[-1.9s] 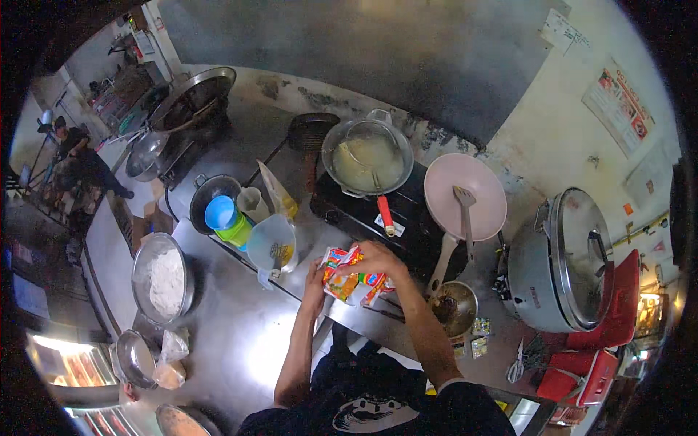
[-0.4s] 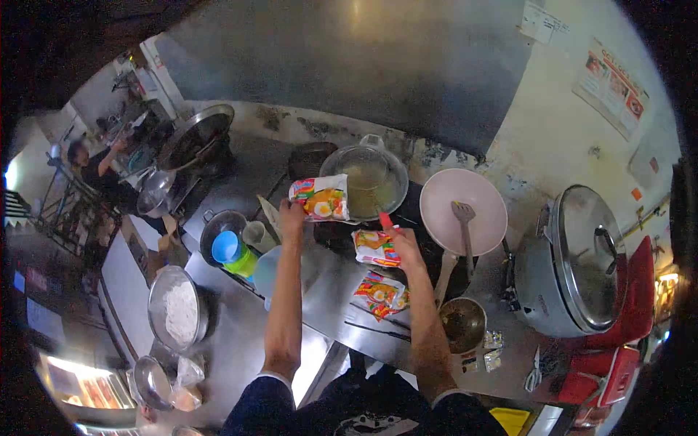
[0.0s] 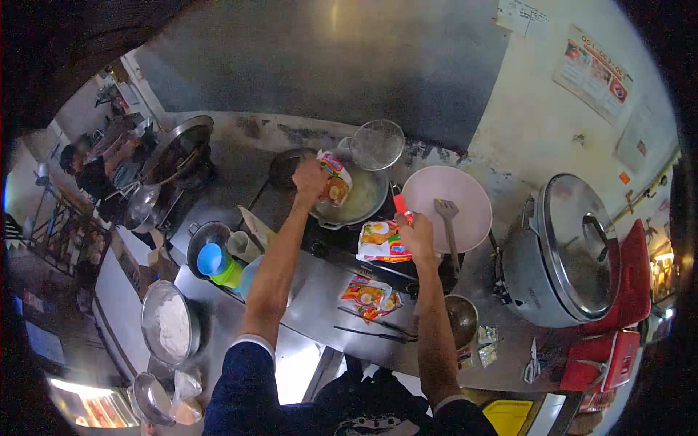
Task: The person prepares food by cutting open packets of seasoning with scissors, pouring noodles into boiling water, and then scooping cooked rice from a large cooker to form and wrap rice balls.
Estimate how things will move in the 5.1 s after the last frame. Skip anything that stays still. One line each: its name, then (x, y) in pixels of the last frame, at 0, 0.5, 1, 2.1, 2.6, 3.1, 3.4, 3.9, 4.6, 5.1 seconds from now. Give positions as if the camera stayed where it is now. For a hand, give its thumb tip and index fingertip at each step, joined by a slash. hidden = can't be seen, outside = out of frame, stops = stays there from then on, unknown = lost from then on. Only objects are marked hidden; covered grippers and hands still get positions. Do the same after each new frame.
colorful instant noodle packet: (334, 179) (346, 172) (335, 154) (306, 164) (305, 164) (300, 156) (330, 168) (339, 159) outside outside
colorful instant noodle packet: (383, 241) (382, 250) (373, 254) (370, 269) (361, 273) (349, 257) (355, 298) (426, 383) outside outside
mesh strainer with red handle: (381, 152) (383, 163) (380, 163) (358, 177) (349, 181) (340, 173) (350, 193) stops
left hand: (321, 168)/(311, 164) (332, 155)/(321, 153) (320, 140)/(310, 136) (276, 156)/(271, 157) (275, 159)/(271, 161) (274, 162)/(270, 164) (310, 166)/(300, 160) (308, 167)/(305, 162) outside outside
right hand: (398, 214)/(403, 221) (396, 223)/(404, 231) (390, 228)/(399, 235) (380, 252)/(389, 249) (374, 254)/(384, 252) (370, 237)/(369, 250) (368, 274)/(370, 276) (452, 377)/(440, 372) outside outside

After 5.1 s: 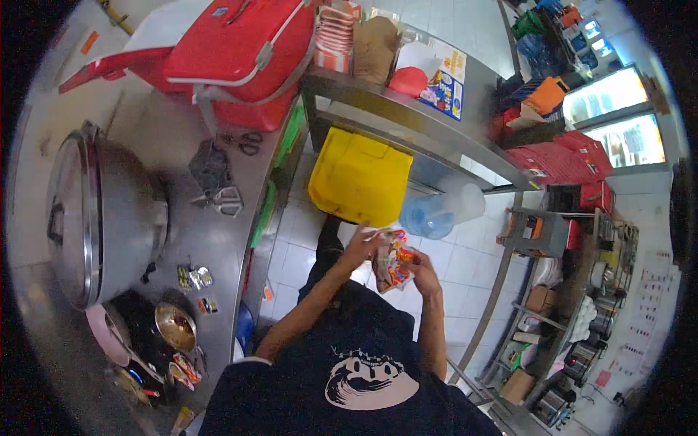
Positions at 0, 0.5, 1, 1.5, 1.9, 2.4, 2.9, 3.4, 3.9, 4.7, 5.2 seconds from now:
colorful instant noodle packet: (385, 253) (353, 205) hidden hidden hidden hidden hidden hidden hidden hidden hidden
colorful instant noodle packet: (398, 265) (358, 208) hidden hidden hidden hidden hidden hidden hidden hidden hidden
yellow pedal bin lid: (363, 178) (364, 172) (330, 162) (330, 162) (330, 162) (330, 162) (330, 162) (330, 162) (330, 162) hidden hidden
round hinged rice cooker lid: hidden hidden (592, 357) (592, 357) (592, 357) (592, 357) (593, 354) (589, 392) (583, 397) stops
pink plastic rice scoop: hidden hidden (561, 357) (561, 357) (561, 357) (561, 357) (561, 357) (561, 357) (561, 357) (592, 362) (585, 351)
left hand: (380, 243)/(374, 225) (292, 226)/(288, 222) (471, 252)/(474, 231) (590, 264)/(585, 272) (571, 273)/(565, 275) (556, 287)/(554, 287) (522, 333)/(519, 332) (541, 314)/(538, 314) (572, 315)/(568, 314) (591, 342)/(591, 336) (587, 357)/(595, 342)
right hand: (398, 263)/(394, 252) (366, 203)/(375, 199) (446, 238)/(451, 223) (511, 316)/(513, 323) (533, 328)/(530, 335) (608, 343)/(607, 345) (609, 334)/(608, 335) (596, 388)/(596, 390) (573, 370)/(569, 372) (589, 371)/(589, 370) (583, 357)/(583, 357)

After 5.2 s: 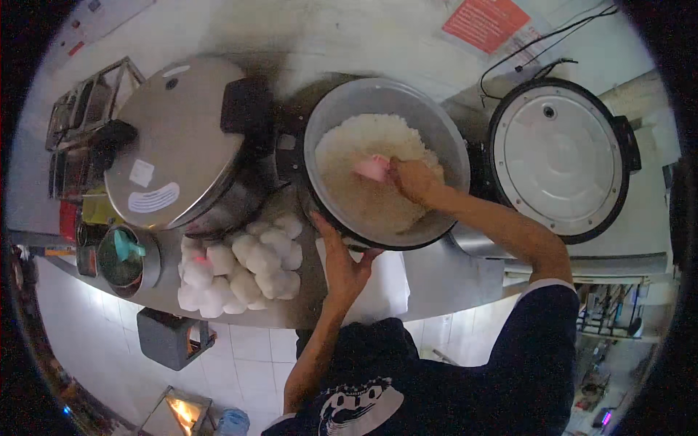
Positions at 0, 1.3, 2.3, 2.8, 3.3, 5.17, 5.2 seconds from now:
pink plastic rice scoop: (374, 169) (350, 204) (375, 276) (439, 238) (395, 281) (388, 198) (388, 198)
left hand: (378, 250)/(318, 216) (371, 249)/(315, 216) (340, 327)/(338, 328) (341, 323)/(341, 326) (333, 313)/(332, 303) (340, 319)/(339, 315) (340, 318)/(339, 313)
right hand: (394, 172)/(397, 164) (382, 212)/(387, 206) (391, 303)/(399, 289) (434, 288)/(451, 274) (415, 301)/(419, 287) (384, 322)/(385, 310) (385, 321)/(385, 308)

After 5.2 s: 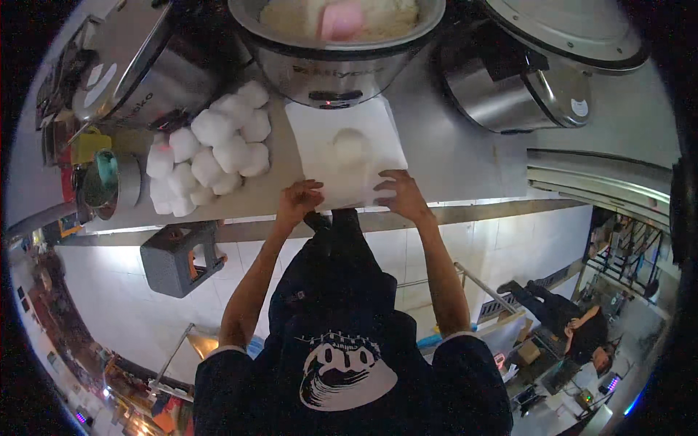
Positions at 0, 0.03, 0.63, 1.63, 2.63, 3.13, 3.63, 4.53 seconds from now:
white wrapping paper sheet: (347, 153) (346, 152) (347, 169) (345, 164) (349, 175) (349, 186) (351, 177) (315, 193)
round portion of cooked rice: (349, 147) (349, 147) (347, 171) (348, 161) (349, 175) (348, 183) (351, 176) (310, 195)
left hand: (321, 200)/(319, 195) (320, 198)/(318, 192) (304, 210)/(308, 201) (357, 220)/(358, 185) (326, 178)/(322, 162) (320, 198)/(327, 185) (328, 182)/(332, 172) (303, 209)/(293, 194)
right hand: (377, 204)/(377, 188) (377, 203)/(376, 186) (388, 212)/(379, 203) (348, 152)/(348, 135) (374, 182)/(372, 161) (374, 194)/(368, 184) (370, 172)/(367, 163) (308, 203)/(313, 165)

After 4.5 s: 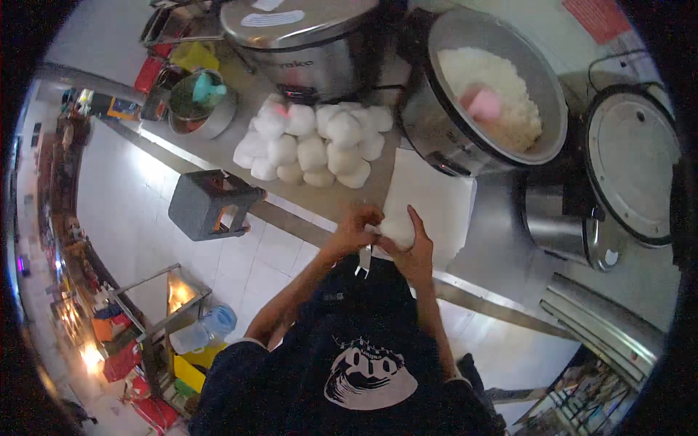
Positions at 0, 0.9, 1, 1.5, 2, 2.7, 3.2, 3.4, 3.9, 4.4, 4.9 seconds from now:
pink plastic rice scoop: (482, 105) (482, 105) (482, 105) (471, 110) (514, 101) (499, 120) (475, 104) (461, 109) (462, 131) (476, 100) (444, 119)
white wrapping paper sheet: (395, 231) (323, 121) (346, 130) stops
round portion of cooked rice: (395, 231) (321, 122) hidden hidden hidden hidden hidden hidden hidden hidden hidden
left hand: (382, 238)/(380, 222) (320, 228)/(328, 228) (301, 237)/(308, 238) (408, 152)/(406, 140) (475, 144)/(431, 95) (498, 158)/(442, 95) (491, 161)/(430, 104) (480, 163)/(428, 110) stops
right hand: (392, 237)/(411, 210) (307, 139)/(316, 111) (321, 138)/(328, 114) (467, 99)/(475, 87) (521, 102)/(520, 88) (519, 131)/(522, 127) (495, 121)/(492, 112) (474, 114)/(476, 108) (489, 135)/(483, 128) (491, 119)/(489, 108) (468, 132)/(467, 127)

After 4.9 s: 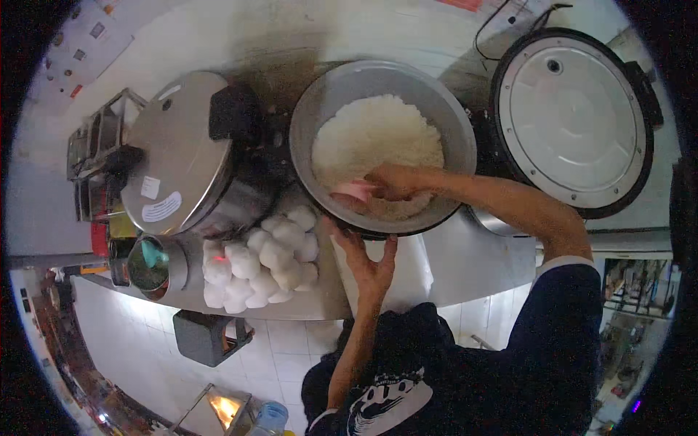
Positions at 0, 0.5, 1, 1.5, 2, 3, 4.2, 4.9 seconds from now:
pink plastic rice scoop: (352, 194) (375, 162) (402, 166) (455, 183) (426, 263) (390, 276) (350, 189) (390, 280)
round portion of cooked rice: hidden (370, 163) (406, 167) (445, 173) (419, 253) (382, 270) stops
left hand: (392, 238)/(327, 218) (398, 233)/(334, 212) (400, 217)/(333, 207) (382, 262)/(351, 244) (360, 322)/(350, 318) (354, 314)/(352, 313) (353, 318)/(350, 318) (358, 317)/(355, 314)
right hand: (379, 198)/(376, 190) (406, 166)/(402, 172) (412, 165)/(404, 158) (444, 179)/(436, 173) (439, 277)/(434, 279) (410, 288)/(411, 272) (373, 184)/(378, 184) (413, 292)/(410, 278)

